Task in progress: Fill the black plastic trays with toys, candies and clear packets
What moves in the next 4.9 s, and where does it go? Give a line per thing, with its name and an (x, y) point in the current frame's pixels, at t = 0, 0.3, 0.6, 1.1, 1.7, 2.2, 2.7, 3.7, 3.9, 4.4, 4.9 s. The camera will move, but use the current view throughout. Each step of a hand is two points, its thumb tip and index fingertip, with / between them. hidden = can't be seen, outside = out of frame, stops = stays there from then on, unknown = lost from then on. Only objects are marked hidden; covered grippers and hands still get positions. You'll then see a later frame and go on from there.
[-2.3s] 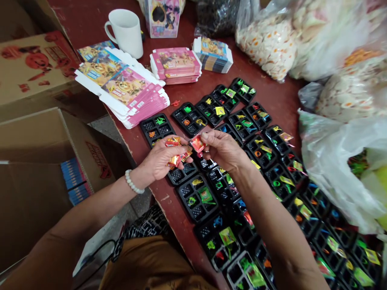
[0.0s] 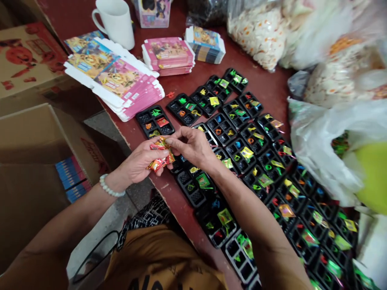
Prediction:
bunch of red and gold candy packets: (161, 155) (165, 155) (170, 156) (173, 157) (178, 156) (177, 158) (167, 152) (163, 156) (169, 154) (186, 158) (263, 176)
orange candy packet: hidden (219, 126) (227, 129) (227, 127) (227, 127) (227, 127) (227, 127) (227, 127) (227, 127) (227, 127) hidden
yellow-green candy packet: hidden hidden hidden hidden (190, 154) (196, 157) (207, 138) hidden hidden hidden hidden
left hand: (174, 153)/(173, 143) (176, 151)/(179, 143) (182, 155)/(183, 141) (184, 158)/(182, 143) (190, 156)/(185, 145) (190, 158)/(184, 148) (176, 152)/(172, 141) (175, 158)/(171, 147) (183, 155)/(178, 143) (192, 144)/(197, 143) unknown
right hand: (163, 138)/(169, 144) (220, 122)/(222, 125) (229, 124)/(232, 123) (184, 151)/(186, 156) (190, 151)/(191, 154) (200, 153)/(206, 158) (209, 137)/(213, 135) (173, 151)/(180, 150) (191, 151)/(194, 148) (166, 171)/(176, 131) (261, 182)/(258, 150)

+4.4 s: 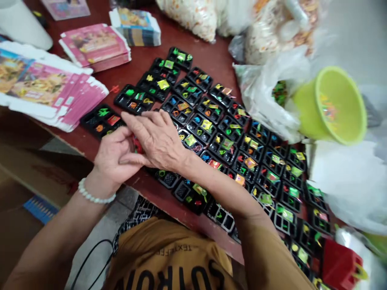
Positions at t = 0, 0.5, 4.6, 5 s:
bunch of red and gold candy packets: (137, 145) (209, 138) hidden hidden
right hand: (116, 163)/(117, 122) (201, 142)/(200, 117) outside outside

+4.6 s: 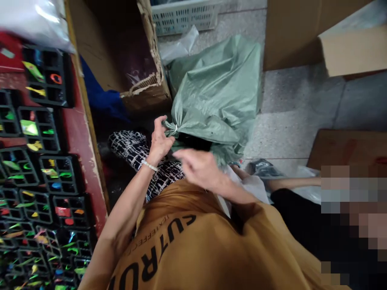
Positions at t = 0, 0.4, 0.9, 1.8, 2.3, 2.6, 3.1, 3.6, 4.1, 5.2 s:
green woven sack: hidden (205, 91) (202, 95) (205, 99) (207, 95) (206, 94) (205, 87) (203, 86) (200, 84) (211, 100)
white plastic tie: hidden (172, 126) (177, 122) (173, 126) (173, 128) (174, 136) (176, 136) (178, 136) (180, 137) (172, 140)
right hand: (178, 166)/(166, 161) (181, 129)/(174, 118) (184, 121)/(182, 123) (182, 140)/(187, 143) (184, 133)/(178, 131) (183, 138)/(178, 139) (184, 133)/(177, 134) (184, 140)/(183, 135) (188, 139)/(192, 131) (180, 150)/(175, 146)

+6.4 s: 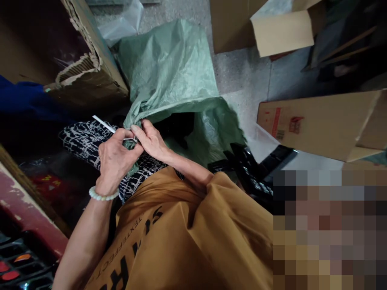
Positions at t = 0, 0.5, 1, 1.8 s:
green woven sack: (178, 90) (181, 102) (184, 100) (180, 95)
white plastic tie: (116, 131) (127, 130) (131, 127) (121, 128)
left hand: (140, 143)/(135, 137) (131, 142)/(129, 141) (136, 142)/(129, 130) (134, 128)/(125, 128)
right hand: (131, 126)/(139, 133) (127, 118)/(137, 130) (138, 106)/(140, 111) (131, 109)/(134, 114)

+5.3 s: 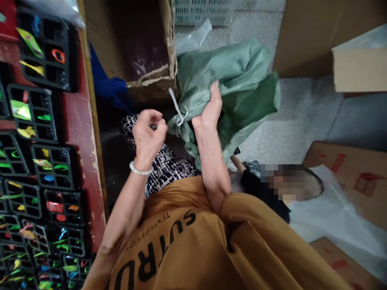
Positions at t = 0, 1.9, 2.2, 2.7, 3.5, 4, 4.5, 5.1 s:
green woven sack: (225, 93) (221, 98) (219, 97) (217, 92) (215, 94) stops
white plastic tie: (180, 115) (184, 122) (180, 112) (184, 115) (193, 125) (186, 118) (191, 115) (191, 116)
left hand: (158, 127)/(159, 125) (185, 136)/(181, 129) (177, 123)/(173, 128) (176, 128)/(178, 126) (174, 125)/(179, 124) (175, 125)/(180, 125) (180, 127)/(184, 124) (189, 132)/(181, 125)
right hand: (218, 80)/(202, 80) (203, 82)/(195, 95) (201, 96)/(197, 104) (181, 111)/(186, 120) (211, 113)/(216, 122) (193, 129)/(190, 129) (195, 128)/(193, 130) (193, 131)/(194, 132)

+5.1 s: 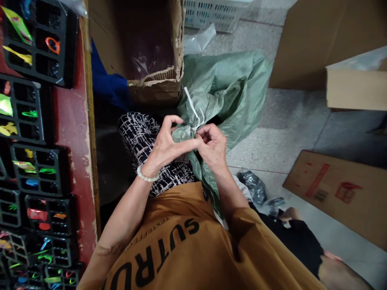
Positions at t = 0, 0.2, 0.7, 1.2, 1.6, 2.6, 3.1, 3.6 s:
green woven sack: (223, 98) (222, 99) (221, 100) (230, 107) (232, 114) (230, 103) (244, 104) (382, 137)
white plastic tie: (196, 119) (194, 120) (184, 123) (192, 125) (189, 132) (180, 123) (186, 127) (220, 92)
left hand: (194, 138)/(185, 129) (192, 130)/(185, 131) (187, 131)/(185, 133) (193, 135)/(183, 136) (193, 135)/(180, 136) (183, 140)/(181, 136) (192, 144)/(190, 141) (224, 127)/(211, 119)
right hand: (197, 136)/(197, 137) (197, 134)/(198, 136) (193, 133)/(193, 134) (192, 136)/(191, 136) (198, 132)/(200, 134) (187, 128)/(184, 128) (192, 123)/(193, 135) (265, 36)/(239, 100)

